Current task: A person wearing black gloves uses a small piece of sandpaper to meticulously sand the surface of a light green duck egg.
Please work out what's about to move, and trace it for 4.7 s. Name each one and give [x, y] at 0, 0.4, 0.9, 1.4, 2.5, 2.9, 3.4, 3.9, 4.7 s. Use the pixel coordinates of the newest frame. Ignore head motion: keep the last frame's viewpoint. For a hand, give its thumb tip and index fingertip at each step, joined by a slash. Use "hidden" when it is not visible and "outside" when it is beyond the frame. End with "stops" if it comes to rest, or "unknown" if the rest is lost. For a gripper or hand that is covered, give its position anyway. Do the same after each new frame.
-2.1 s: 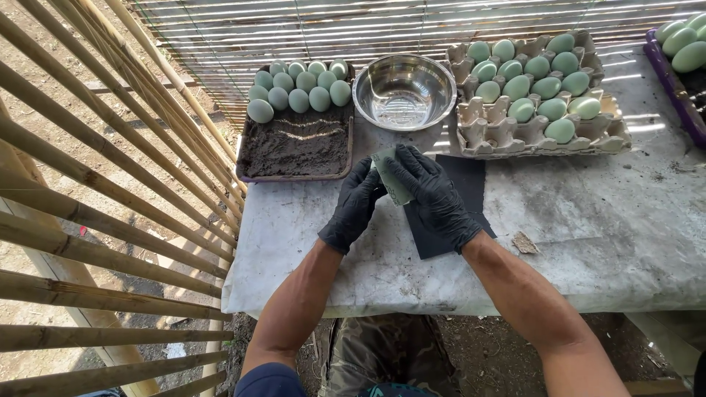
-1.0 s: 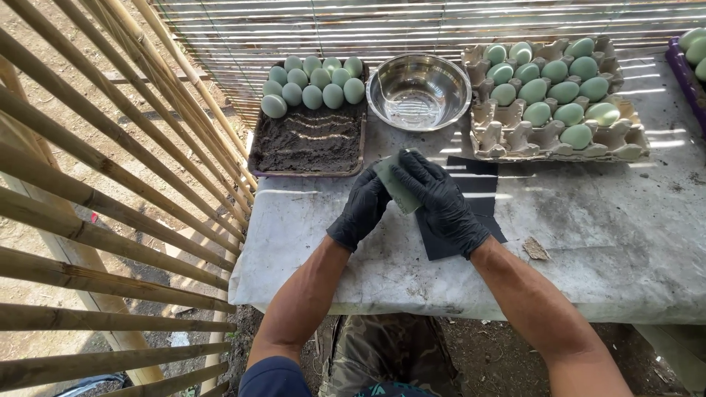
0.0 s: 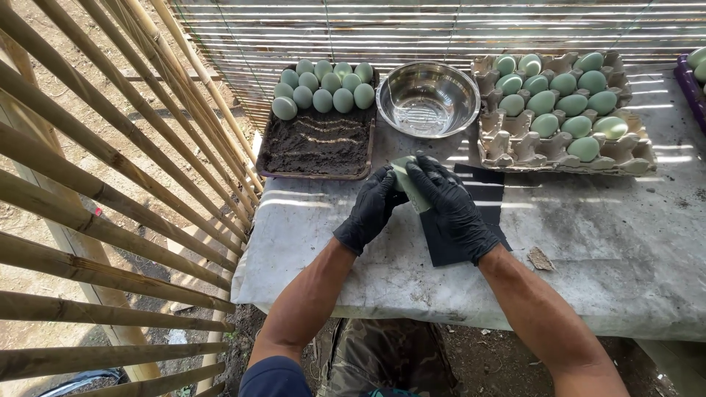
left hand: [395, 165]/[401, 163] [395, 166]/[402, 161] [411, 178]/[402, 158] [410, 179]/[399, 160] [410, 178]/[404, 162] [393, 162]/[398, 154] stops
right hand: [420, 196]/[409, 163] [418, 195]/[410, 160] [424, 196]/[407, 168] [428, 195]/[416, 159] [433, 193]/[415, 157] [420, 199]/[405, 165] [426, 192]/[410, 162] [441, 191]/[420, 158] [436, 198]/[416, 159]

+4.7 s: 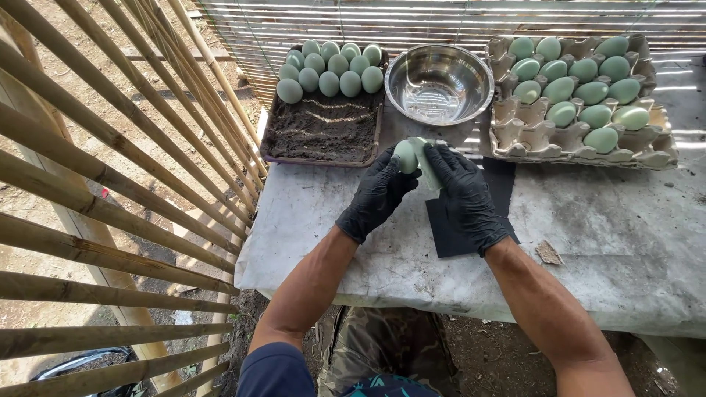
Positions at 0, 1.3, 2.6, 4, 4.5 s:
light green duck egg: [405, 158] [402, 151] [406, 148] [399, 163] [416, 169]
small green sandpaper piece: [427, 161] [419, 171] [414, 172] [415, 168] [428, 161]
left hand: [400, 155]/[402, 144] [402, 156]/[402, 143] [408, 162]/[406, 136] [403, 157]/[400, 141] [424, 183]/[414, 150]
right hand: [445, 188]/[426, 148] [429, 184]/[413, 157] [434, 187]/[406, 167] [434, 183]/[414, 156] [443, 177]/[431, 147]

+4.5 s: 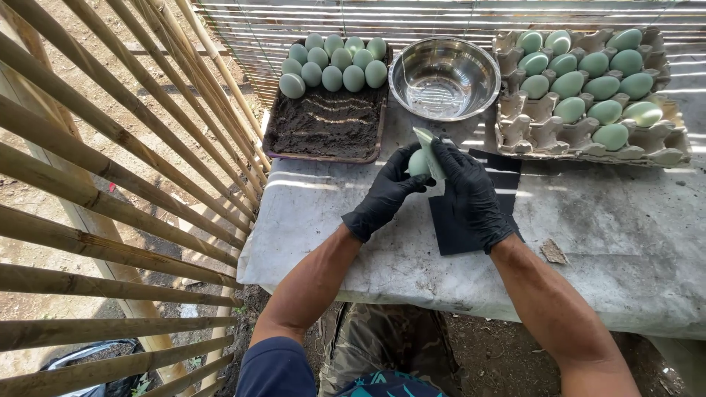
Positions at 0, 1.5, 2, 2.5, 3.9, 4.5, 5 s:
light green duck egg: [419, 164] [407, 152] [412, 159] [411, 165] hidden [406, 151] [394, 145]
small green sandpaper piece: [431, 156] [421, 156] [427, 162] [417, 162] [413, 164] [422, 154] [411, 175]
left hand: [427, 178]/[418, 145] [417, 166]/[402, 138] [414, 162]/[408, 143] [428, 174]/[416, 146] [426, 176]/[412, 142] [409, 154]/[405, 136] [384, 146]/[389, 138]
right hand: [446, 173]/[434, 141] [434, 172]/[421, 147] [443, 172]/[426, 145] [436, 178]/[420, 152] [426, 178]/[413, 156] [434, 172]/[421, 149] [423, 191]/[404, 174]

